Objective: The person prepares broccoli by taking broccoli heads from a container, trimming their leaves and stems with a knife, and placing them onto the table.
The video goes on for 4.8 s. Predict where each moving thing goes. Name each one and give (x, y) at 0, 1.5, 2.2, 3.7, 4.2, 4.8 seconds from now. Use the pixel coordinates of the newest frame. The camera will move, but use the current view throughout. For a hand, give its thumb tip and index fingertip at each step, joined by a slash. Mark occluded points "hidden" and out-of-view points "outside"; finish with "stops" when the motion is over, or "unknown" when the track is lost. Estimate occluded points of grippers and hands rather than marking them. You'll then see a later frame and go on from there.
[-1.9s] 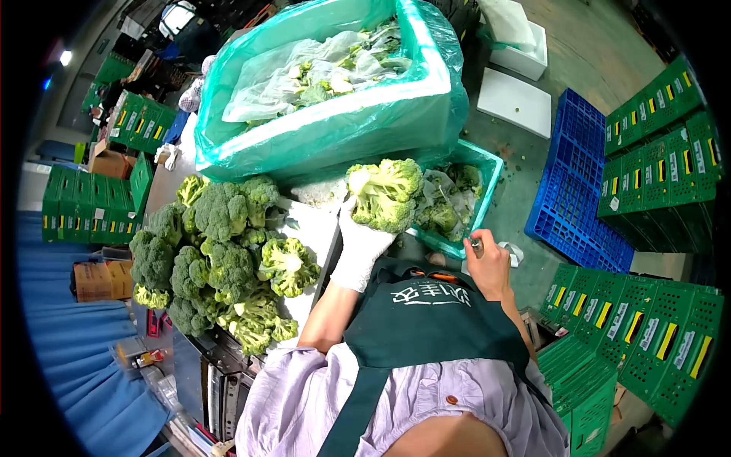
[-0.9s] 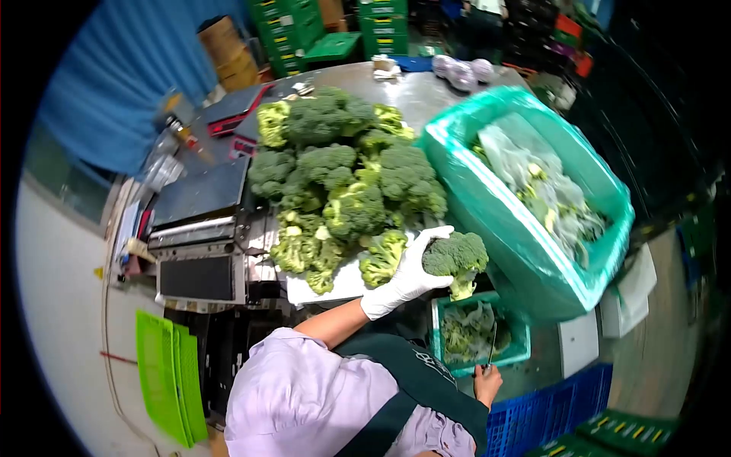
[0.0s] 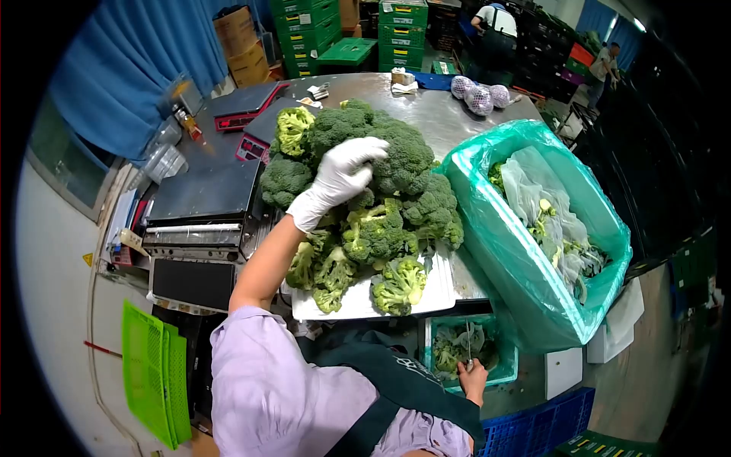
small knife: (469, 346) (493, 382) (502, 394) (494, 397) (482, 410) (486, 416)
translucent white packing sheet: (544, 215) (545, 229) (563, 242) (582, 203) (560, 210) (608, 360)
left hand: (365, 167)/(384, 152) (559, 206)/(564, 185) (543, 283)/(574, 274) (614, 221)/(605, 218) (579, 256)/(592, 244) (591, 404)/(610, 402)
right hand: (458, 364)/(467, 366) (482, 394)/(487, 397) (492, 400)/(495, 403) (485, 403)/(489, 407) (471, 416)/(474, 419) (476, 421)/(478, 424)

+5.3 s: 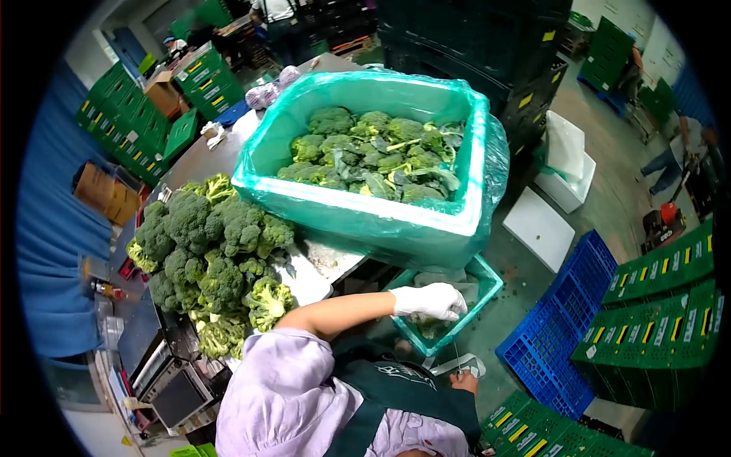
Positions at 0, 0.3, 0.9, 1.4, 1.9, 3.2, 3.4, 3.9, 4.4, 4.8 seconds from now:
small knife: (457, 360) (458, 350) (455, 367) (455, 365) (453, 366) (457, 352) (455, 356) (472, 338) (463, 330) (447, 341)
large broccoli head with stalk: (404, 134) (404, 134) (407, 138) (409, 136) (407, 138) (351, 158) (346, 151) (412, 247) (438, 323) (427, 328)
left hand: (454, 318)/(461, 313) (422, 164)/(423, 157) (415, 143)/(418, 120) (422, 133)/(417, 119) (424, 139)/(411, 122) (368, 158)/(352, 130) (361, 140)/(344, 121) (372, 240)/(392, 228) (419, 318)/(435, 302) (412, 324)/(414, 303)
right hand: (450, 376)/(459, 375) (453, 366)/(460, 364) (446, 380)/(455, 383) (446, 378)/(454, 380) (445, 382)/(451, 385) (449, 366)/(458, 366) (447, 372)/(455, 371) (462, 354)/(470, 355) (466, 354)/(473, 353) (441, 352)/(447, 352)

